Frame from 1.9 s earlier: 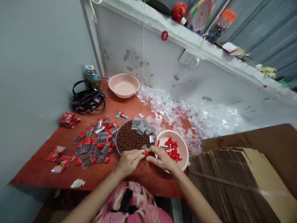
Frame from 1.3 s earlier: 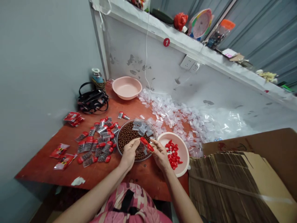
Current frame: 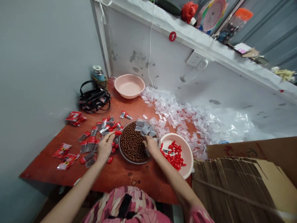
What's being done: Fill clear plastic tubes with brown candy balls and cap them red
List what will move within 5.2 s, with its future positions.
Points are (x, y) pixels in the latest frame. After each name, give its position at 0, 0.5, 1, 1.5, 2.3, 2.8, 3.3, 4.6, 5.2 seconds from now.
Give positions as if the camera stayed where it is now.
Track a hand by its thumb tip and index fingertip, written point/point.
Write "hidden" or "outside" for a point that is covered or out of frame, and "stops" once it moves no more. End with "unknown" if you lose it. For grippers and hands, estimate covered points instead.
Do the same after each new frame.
clear plastic candy tube: hidden (143, 134) (135, 141) (140, 142) (135, 143) (143, 149) (152, 150) (147, 150) (148, 153)
red plastic cap: hidden hidden hidden hidden hidden hidden (168, 143) (151, 147) (154, 149)
left hand: (114, 136)/(115, 132) (117, 144)/(118, 141) (121, 146)/(123, 142) (136, 143)/(139, 139) (135, 145)/(134, 141) (142, 151)/(141, 147) (150, 150)/(150, 146) (143, 147)/(145, 142) (146, 150)/(148, 146)
right hand: (144, 141)/(144, 137) (145, 136)/(144, 134) (135, 145)/(134, 138) (142, 147)/(142, 137) (147, 148)/(148, 143) (172, 147)/(171, 147) (170, 145)/(167, 140) (157, 152)/(156, 145) (162, 151)/(157, 148)

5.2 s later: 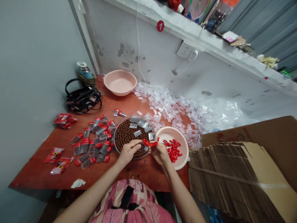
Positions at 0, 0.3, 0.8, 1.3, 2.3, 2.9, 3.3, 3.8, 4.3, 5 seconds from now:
clear plastic candy tube: (143, 147) (144, 148) (143, 147) (103, 136) hidden hidden hidden hidden hidden hidden
clear plastic candy tube: hidden hidden hidden hidden (132, 143) (133, 144) (140, 145) (139, 144) (138, 141) (142, 139)
left hand: (140, 145)/(143, 141) (142, 148)/(146, 145) (141, 146)/(145, 142) (105, 133)/(104, 127) (116, 153)/(118, 149) (131, 146)/(132, 140) (137, 145)/(139, 141) (137, 146)/(138, 142) (137, 143)/(136, 139) (141, 138)/(141, 135)
right hand: (156, 144)/(151, 142) (152, 145)/(144, 142) (148, 141)/(141, 142) (146, 147)/(142, 147) (133, 145)/(133, 145) (136, 148)/(133, 143) (144, 146)/(141, 140) (141, 147)/(140, 143) (146, 144)/(145, 141) (167, 141)/(167, 142)

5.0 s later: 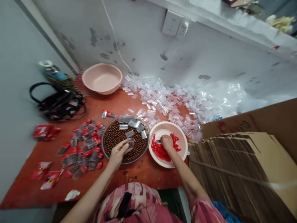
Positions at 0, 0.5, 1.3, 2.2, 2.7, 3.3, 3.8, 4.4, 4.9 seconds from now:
clear plastic candy tube: (130, 144) (134, 147) (119, 155) (122, 154) (124, 161) (80, 145) hidden hidden hidden
red plastic cap: hidden (142, 138) (121, 153) (131, 149) (128, 157) (86, 141) hidden hidden hidden
clear plastic candy tube: hidden hidden hidden hidden hidden hidden (120, 141) (121, 147) (127, 150)
left hand: (127, 144)/(129, 139) (131, 149)/(134, 142) (118, 157)/(122, 151) (122, 155)/(125, 148) (123, 161)/(127, 153) (82, 152)/(83, 145) (92, 162)/(95, 156) (118, 148)/(121, 141) (124, 149)/(128, 143)
right hand: (163, 138)/(163, 138) (143, 141)/(141, 135) (124, 157)/(119, 150) (139, 145)/(134, 144) (129, 156)/(123, 155) (127, 137)/(125, 135) (122, 145)/(118, 142) (123, 151)/(123, 143) (128, 154)/(125, 147)

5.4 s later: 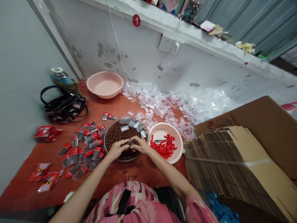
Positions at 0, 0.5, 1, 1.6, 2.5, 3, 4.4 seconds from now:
clear plastic candy tube: (130, 143) (131, 140) (131, 142) (132, 144) (136, 146) (138, 150) (133, 147)
red plastic cap: hidden hidden hidden hidden (170, 145) (142, 145) (134, 141)
left hand: (129, 146)/(131, 140) (129, 142)/(131, 138) (129, 143)/(130, 139) (131, 144)/(133, 140) (136, 147)/(137, 144) (136, 152)/(139, 147) (132, 145)/(133, 142)
right hand: (131, 147)/(131, 141) (133, 145)/(133, 140) (133, 145)/(134, 140) (134, 147)/(133, 145) (171, 148)/(169, 148) (145, 148)/(141, 144) (131, 155)/(135, 136)

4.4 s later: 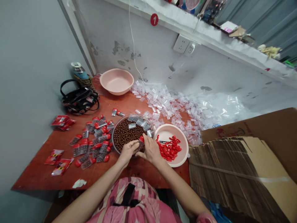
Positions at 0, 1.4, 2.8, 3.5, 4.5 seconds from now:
clear plastic candy tube: hidden hidden (132, 143) (142, 144) (141, 145)
left hand: (140, 143)/(141, 140) (111, 149)/(113, 145) (127, 145)/(130, 140) (141, 145)/(141, 141) (141, 144)/(142, 143)
right hand: (138, 152)/(144, 134) (138, 136)/(135, 132) (137, 147)/(135, 138) (176, 146)/(173, 144) (152, 148)/(148, 145)

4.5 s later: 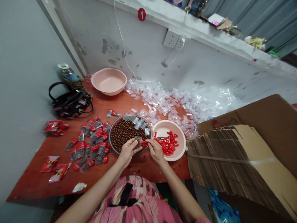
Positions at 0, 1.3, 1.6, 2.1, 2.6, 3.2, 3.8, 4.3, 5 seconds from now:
clear plastic candy tube: (138, 142) (129, 140) (126, 140) (129, 140) (130, 142) (131, 144) (130, 143) (130, 143) (140, 145)
red plastic cap: (144, 143) hidden (141, 136) (138, 134) (131, 139) (133, 141) (133, 136) (135, 138) (143, 144)
left hand: (138, 142)/(139, 140) (129, 142)/(129, 138) (127, 143)/(127, 138) (128, 143)/(129, 137) (131, 143)/(132, 138) (131, 144)/(134, 140) (129, 141)/(132, 136) (129, 142)/(132, 137) (138, 145)/(141, 141)
right hand: (149, 145)/(145, 141) (137, 141)/(137, 142) (137, 136)/(136, 135) (139, 132)/(135, 131) (133, 142)/(129, 135) (135, 145)/(133, 140) (140, 135)/(138, 126) (146, 140)/(143, 136) (143, 140)/(138, 139)

